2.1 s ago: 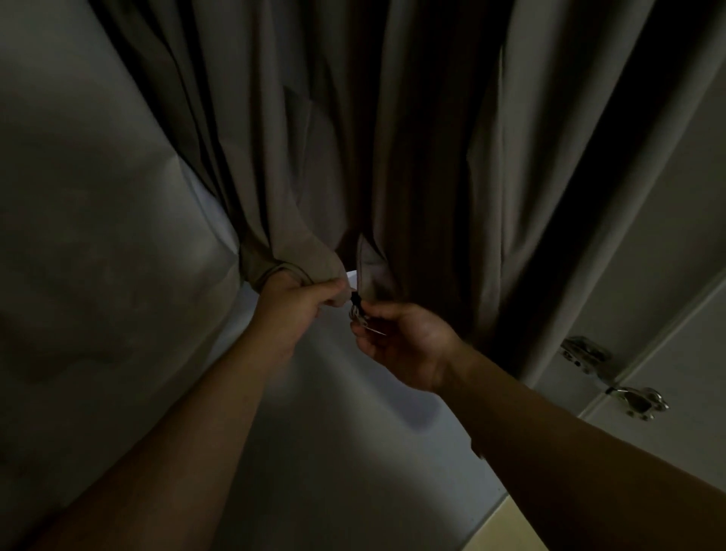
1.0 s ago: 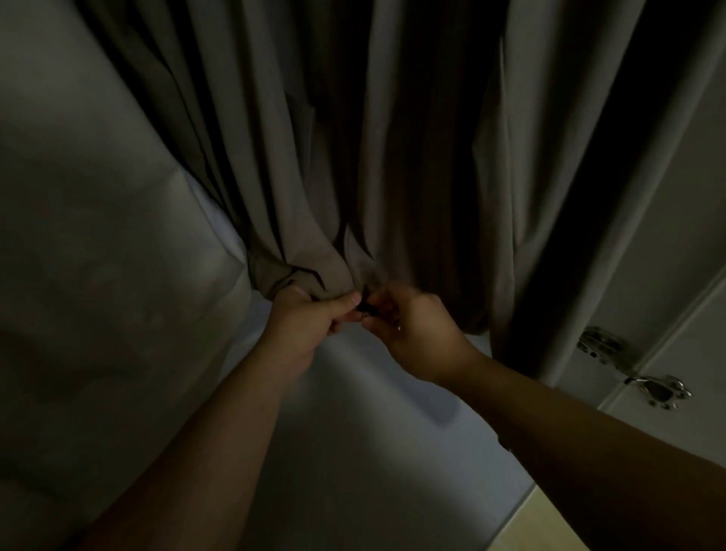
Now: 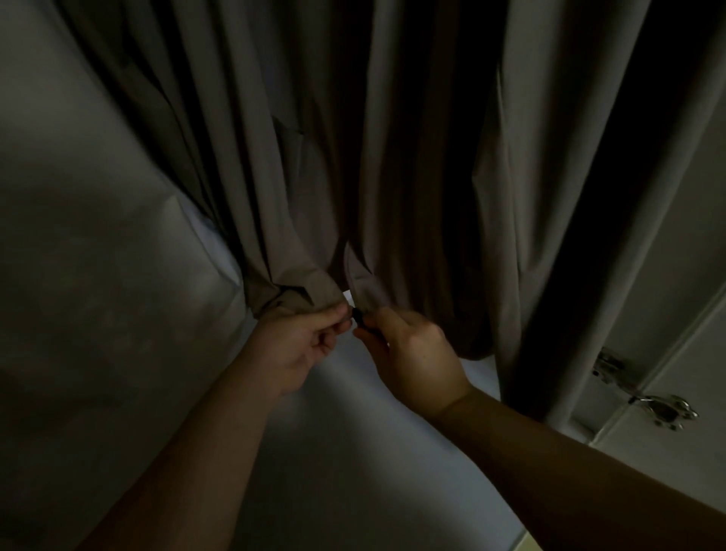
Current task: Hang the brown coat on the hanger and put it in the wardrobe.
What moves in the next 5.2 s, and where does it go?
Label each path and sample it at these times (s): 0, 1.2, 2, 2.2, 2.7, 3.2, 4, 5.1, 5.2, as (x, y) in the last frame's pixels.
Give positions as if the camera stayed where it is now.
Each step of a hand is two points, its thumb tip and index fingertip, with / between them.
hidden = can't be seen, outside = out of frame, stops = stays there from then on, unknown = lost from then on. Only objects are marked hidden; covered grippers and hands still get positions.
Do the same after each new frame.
brown hooded zip coat: (386, 165) (389, 171) (388, 174) (388, 178) (397, 191) (403, 201) (392, 173) outside outside
left hand: (347, 310)/(348, 304) (346, 313)/(345, 310) (349, 328)/(349, 325) (345, 323)/(349, 319) (351, 350)/(335, 351) (342, 339)/(345, 341) (352, 288)/(310, 314) (364, 87)/(340, 109) (363, 115)/(333, 132)
right hand: (358, 334)/(368, 327) (359, 345)/(364, 336) (351, 350)/(361, 349) (352, 333)/(351, 329) (359, 342)/(352, 349) (359, 340)/(358, 328) (374, 246)/(379, 242) outside/(361, 7) outside

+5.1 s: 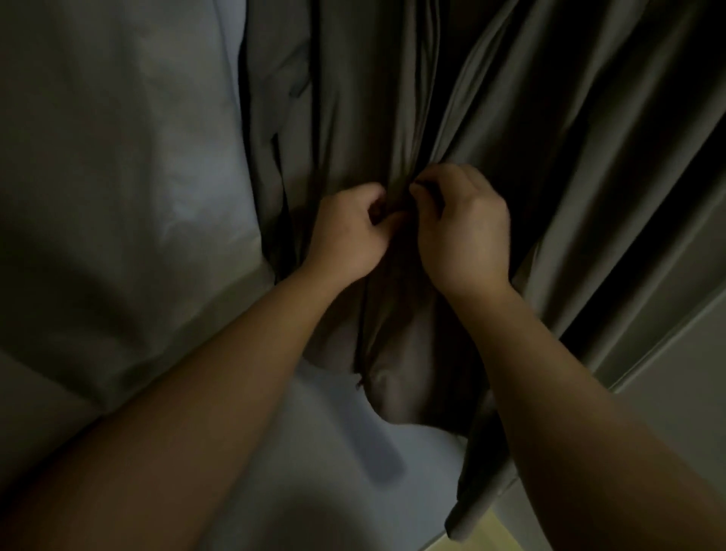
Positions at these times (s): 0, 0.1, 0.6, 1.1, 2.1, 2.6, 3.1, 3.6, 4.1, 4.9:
brown hooded zip coat: (442, 153) (421, 165) (457, 135) (485, 74) (487, 23) outside outside outside outside (489, 4)
left hand: (408, 213)/(390, 223) (402, 222)/(379, 231) (434, 138)/(407, 144) outside outside outside outside outside outside outside
right hand: (425, 182)/(422, 178) (439, 129)/(437, 123) outside outside outside outside outside outside outside outside

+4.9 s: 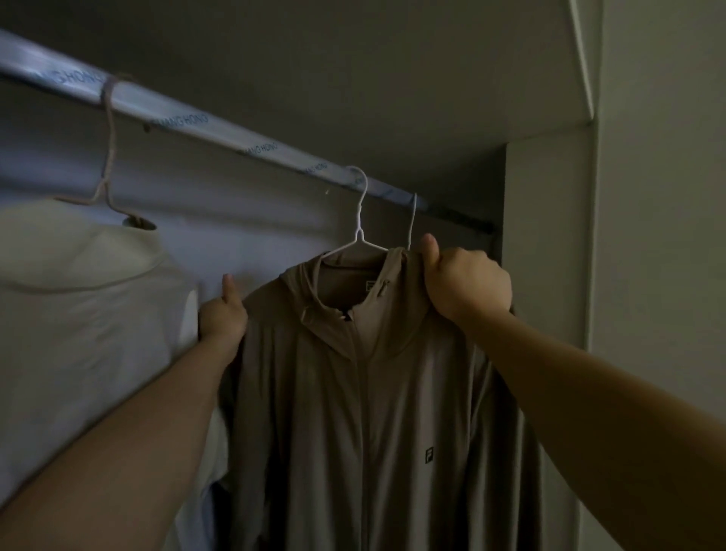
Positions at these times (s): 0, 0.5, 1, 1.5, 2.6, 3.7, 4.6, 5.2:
brown hooded zip coat: (374, 415) (379, 420) (387, 422) (375, 423) (399, 430) (283, 432) (283, 432) hidden
white wire hanger: (360, 239) (360, 239) (360, 239) (360, 239) (360, 235) (316, 191) (316, 191) hidden
white wire hanger: (411, 233) (411, 233) (411, 233) (411, 233) (411, 233) (438, 296) (501, 283) outside
left hand: (227, 280)/(232, 312) (226, 289)/(230, 307) (291, 243)/(289, 274) (323, 229)/(318, 261) (356, 211)/(359, 228) (399, 242)/(383, 243) (485, 230)/(484, 251) outside
right hand: (421, 236)/(439, 286) (436, 241)/(457, 288) (502, 286)/(505, 333) (425, 250)/(431, 268) (423, 278)/(431, 301) (435, 281)/(459, 266) (593, 315)/(574, 336) outside

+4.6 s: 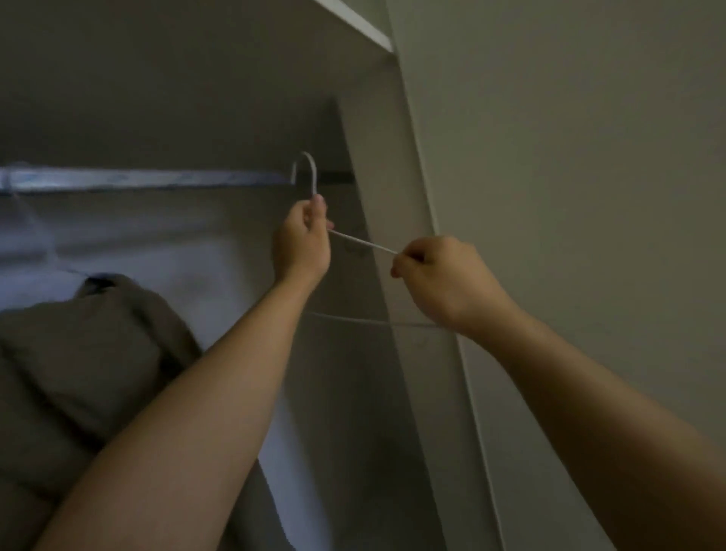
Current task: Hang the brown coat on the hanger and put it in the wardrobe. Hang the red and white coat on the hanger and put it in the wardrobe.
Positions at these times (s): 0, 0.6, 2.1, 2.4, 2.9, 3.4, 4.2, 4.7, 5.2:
white wire hanger: (335, 244) (655, 177) hidden hidden hidden hidden hidden hidden hidden
left hand: (313, 195)/(325, 214) (610, 116)/(618, 145) unknown
right hand: (401, 255)/(398, 277) outside unknown

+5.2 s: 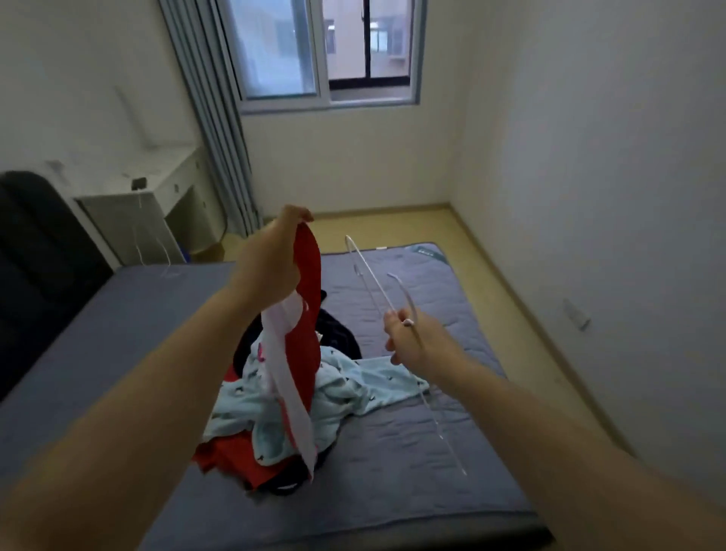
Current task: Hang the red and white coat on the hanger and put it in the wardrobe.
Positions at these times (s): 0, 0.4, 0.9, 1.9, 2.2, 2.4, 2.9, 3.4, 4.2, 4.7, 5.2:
white wire hanger: (399, 324) (451, 254) (491, 299) (544, 318) (588, 351) (587, 373) (485, 361) (465, 351) (505, 330) (515, 328) (493, 302)
red and white jacket: (293, 335) (370, 381) (442, 385) (466, 406) (474, 392) (453, 387) (371, 379) (384, 370) (444, 383) (441, 371) (412, 362)
left hand: (286, 257)/(303, 220) (383, 199)/(355, 177) (460, 180)/(416, 181) (428, 346)/(427, 349) (439, 289)/(440, 277) (467, 270)/(457, 272) (378, 239)/(367, 268) (447, 271)/(423, 298) (469, 317)/(471, 278) (500, 317)/(486, 291) (500, 271)/(474, 264)
right hand: (383, 307)/(387, 333) (447, 264)/(469, 298) (461, 311)/(464, 310) (541, 283)/(536, 278) (583, 324)/(571, 309) (570, 324)/(550, 327) (482, 343)/(503, 363) (468, 316)/(477, 298) (522, 309)/(512, 313) (511, 312)/(503, 309) (473, 382)/(471, 370)

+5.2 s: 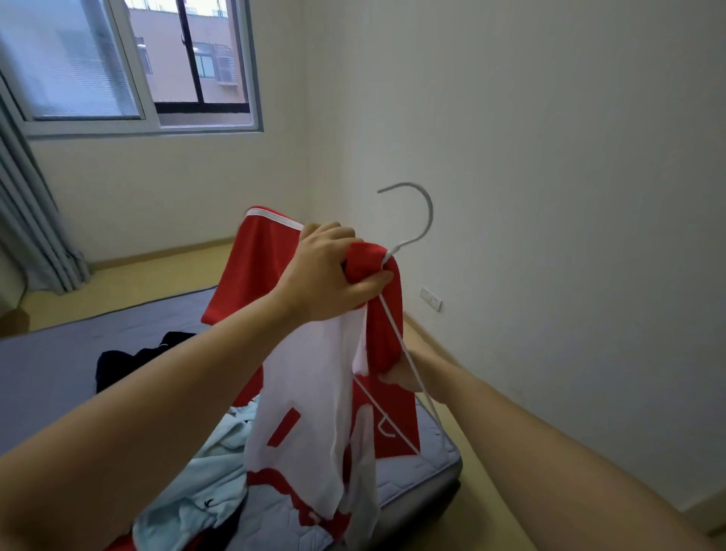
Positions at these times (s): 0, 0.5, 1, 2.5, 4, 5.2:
white wire hanger: (383, 295) (337, 270) (346, 273) outside hidden hidden
red and white jacket: (318, 375) (319, 368) (342, 354) outside hidden hidden
left hand: (385, 269)/(362, 267) (328, 241)/(313, 228) (335, 246)/(321, 240) outside unknown
right hand: (378, 372)/(374, 362) (403, 274)/(415, 293) (432, 262)/(443, 277) outside unknown

